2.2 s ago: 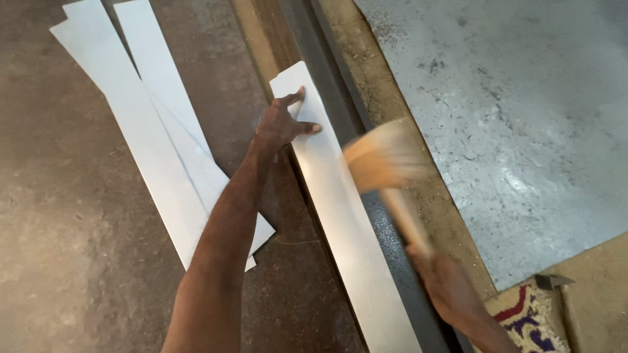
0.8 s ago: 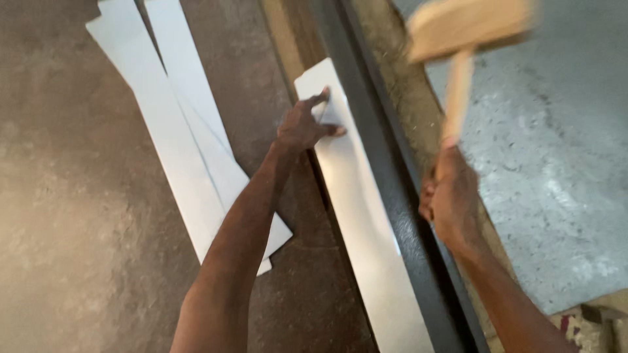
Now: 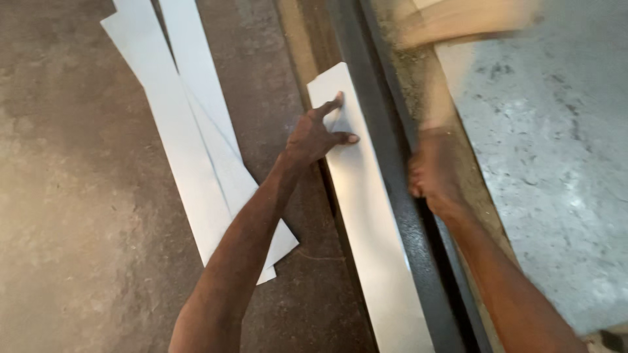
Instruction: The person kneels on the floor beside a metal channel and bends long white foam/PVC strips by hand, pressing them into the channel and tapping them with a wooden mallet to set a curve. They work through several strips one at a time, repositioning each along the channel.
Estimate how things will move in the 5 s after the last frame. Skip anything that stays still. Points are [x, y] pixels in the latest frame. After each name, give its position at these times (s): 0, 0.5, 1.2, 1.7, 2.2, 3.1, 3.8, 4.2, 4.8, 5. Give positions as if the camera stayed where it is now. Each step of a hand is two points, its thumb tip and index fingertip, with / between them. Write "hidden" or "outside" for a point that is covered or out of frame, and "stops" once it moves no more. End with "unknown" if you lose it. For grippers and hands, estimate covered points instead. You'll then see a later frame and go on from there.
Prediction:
wooden mallet: [444, 54] [507, 63] [469, 89] [522, 114] [434, 143] [415, 116] [522, 165] [529, 156] [518, 246] outside
long white metal strip: [373, 231] [374, 231] [376, 234] [373, 234] [375, 236] [372, 232] [375, 241] [374, 233] [385, 264] [377, 250]
left hand: [356, 141]/[336, 93] [360, 155]/[339, 109] [366, 164]/[345, 118] [365, 171]/[344, 129] [371, 181]/[348, 135] [369, 181]/[347, 137] [373, 198]/[349, 154] [372, 195]/[347, 149] [383, 220]/[365, 170] [380, 224]/[360, 173]
right hand: [454, 120]/[441, 153] [461, 134]/[444, 167] [463, 160]/[450, 194] [472, 180]/[456, 208] [450, 216]/[441, 225] [415, 188]/[423, 218] [545, 237]/[510, 265] [467, 215]/[456, 243] [520, 341]/outside outside

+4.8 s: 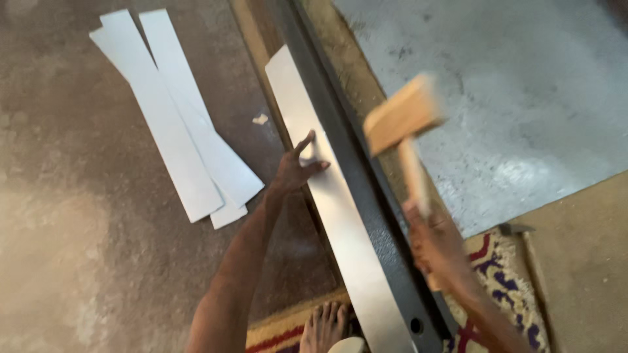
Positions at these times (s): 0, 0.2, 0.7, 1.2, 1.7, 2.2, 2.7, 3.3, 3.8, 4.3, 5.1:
wooden mallet: [406, 147] [524, 138] [383, 175] [472, 222] [448, 245] [441, 342] [458, 245] [471, 108] [392, 131] [449, 146] [380, 195]
long white metal strip: [336, 202] [329, 193] stops
left hand: [329, 166]/[312, 130] [327, 169]/[310, 135] [330, 169]/[311, 132] [327, 168]/[308, 135] [328, 171]/[307, 136] [323, 170]/[302, 136] [320, 167]/[306, 136] [328, 174]/[310, 143] [329, 172]/[311, 138] [331, 182]/[310, 149] [334, 193]/[310, 158]
right hand: [416, 211]/[419, 232] [453, 204]/[433, 213] [404, 234]/[411, 259] [441, 271]/[440, 295] [462, 326]/[460, 345] outside [497, 320]/[491, 325] [430, 163]/[414, 188] [398, 185]/[389, 200] [440, 189]/[425, 214] [420, 241]/[421, 265]

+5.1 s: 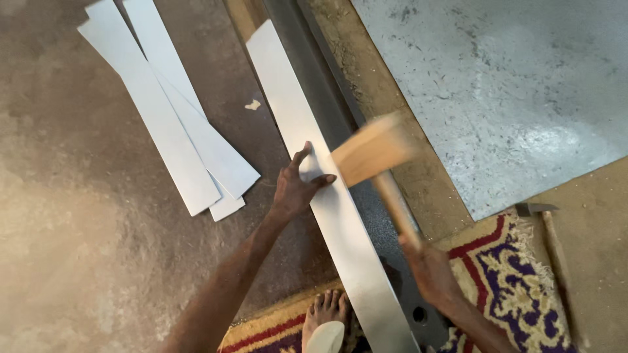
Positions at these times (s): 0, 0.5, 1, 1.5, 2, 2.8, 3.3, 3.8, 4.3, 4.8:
wooden mallet: [383, 178] [486, 137] [547, 227] [442, 166] [424, 194] [443, 197] [608, 174] [592, 266] [456, 198] [443, 235]
left hand: [333, 179]/[306, 143] [333, 183]/[308, 146] [340, 203]/[315, 164] [341, 205]/[316, 164] [343, 205]/[318, 168] [352, 225]/[324, 182] [356, 237]/[328, 195] [363, 252]/[334, 206] [366, 253]/[335, 205] [389, 312]/[356, 249]
right hand: [426, 226]/[428, 251] [435, 208]/[422, 233] [486, 268]/[470, 272] [439, 236]/[432, 264] [449, 262]/[452, 285] [452, 262]/[442, 286] [540, 286]/[509, 312] [521, 323]/[498, 333] [455, 270]/[455, 299] [473, 300]/[474, 337]

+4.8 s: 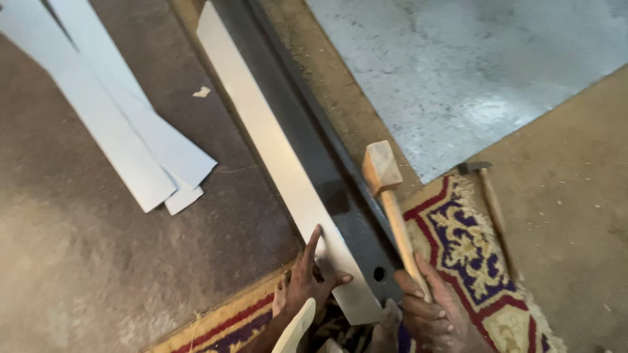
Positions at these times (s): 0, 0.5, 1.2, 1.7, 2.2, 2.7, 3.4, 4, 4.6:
wooden mallet: [389, 198] [361, 179] [344, 185] [408, 155] [475, 118] [323, 125] [377, 153] [476, 125] [397, 141]
long white metal strip: [281, 157] [247, 105] [243, 99] [239, 94] [236, 84] [235, 80] [233, 74] [232, 78] [233, 79]
left hand: [349, 276]/[313, 222] [307, 201]/[282, 161] [304, 203]/[274, 148] [300, 189]/[268, 138] [297, 188]/[263, 139] [299, 186]/[263, 135] [299, 188]/[266, 138] [292, 175]/[260, 129] [297, 184]/[266, 140]
right hand: [419, 253]/[419, 284] [377, 249]/[383, 260] [388, 224]/[383, 234] [408, 233]/[404, 253] [411, 192]/[394, 214] [357, 172]/[357, 195] [397, 209]/[392, 224] [428, 213]/[412, 234] [400, 204]/[398, 232]

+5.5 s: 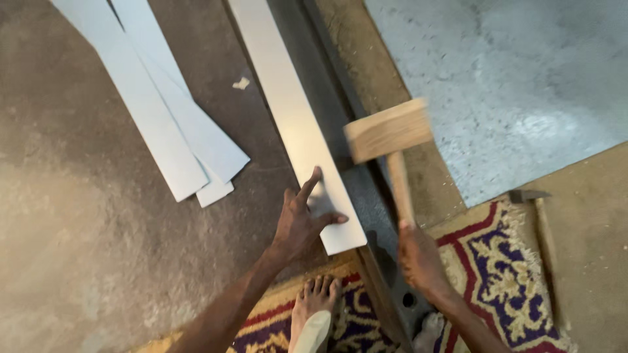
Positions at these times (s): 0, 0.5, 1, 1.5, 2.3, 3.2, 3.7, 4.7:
wooden mallet: [395, 159] [430, 129] [443, 183] [449, 196] [447, 199] [447, 199] [448, 196] [404, 193]
long white metal strip: [289, 103] [296, 129] [274, 118] [232, 117] [253, 223] [222, 248] [199, 248] [198, 243]
left hand: [346, 226]/[317, 171] [353, 248]/[322, 194] [267, 162]/[299, 163] [206, 187]/[264, 174] [325, 303]/[330, 277] [339, 214]/[325, 194] [330, 197]/[319, 169] [328, 196]/[319, 171]
right hand: [411, 218]/[412, 247] [413, 204]/[407, 232] [442, 238]/[444, 263] [347, 278]/[338, 280] [422, 222]/[444, 199] [394, 219]/[404, 198] [451, 249]/[457, 256] [411, 256]/[411, 266]

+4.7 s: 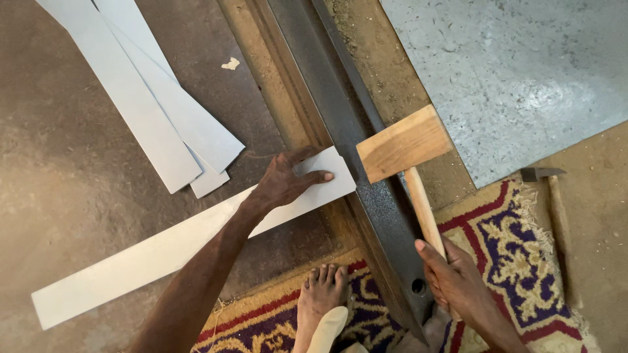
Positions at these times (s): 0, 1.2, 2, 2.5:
wooden mallet: [411, 175] [500, 139] [466, 144] [435, 170]
left hand: [330, 180]/[319, 154] [334, 201]/[313, 146] [313, 175]/[306, 149] [312, 175]/[307, 150]
right hand: [419, 240]/[418, 250] [503, 241]/[481, 267] [457, 219]/[437, 245] [471, 223]/[456, 253]

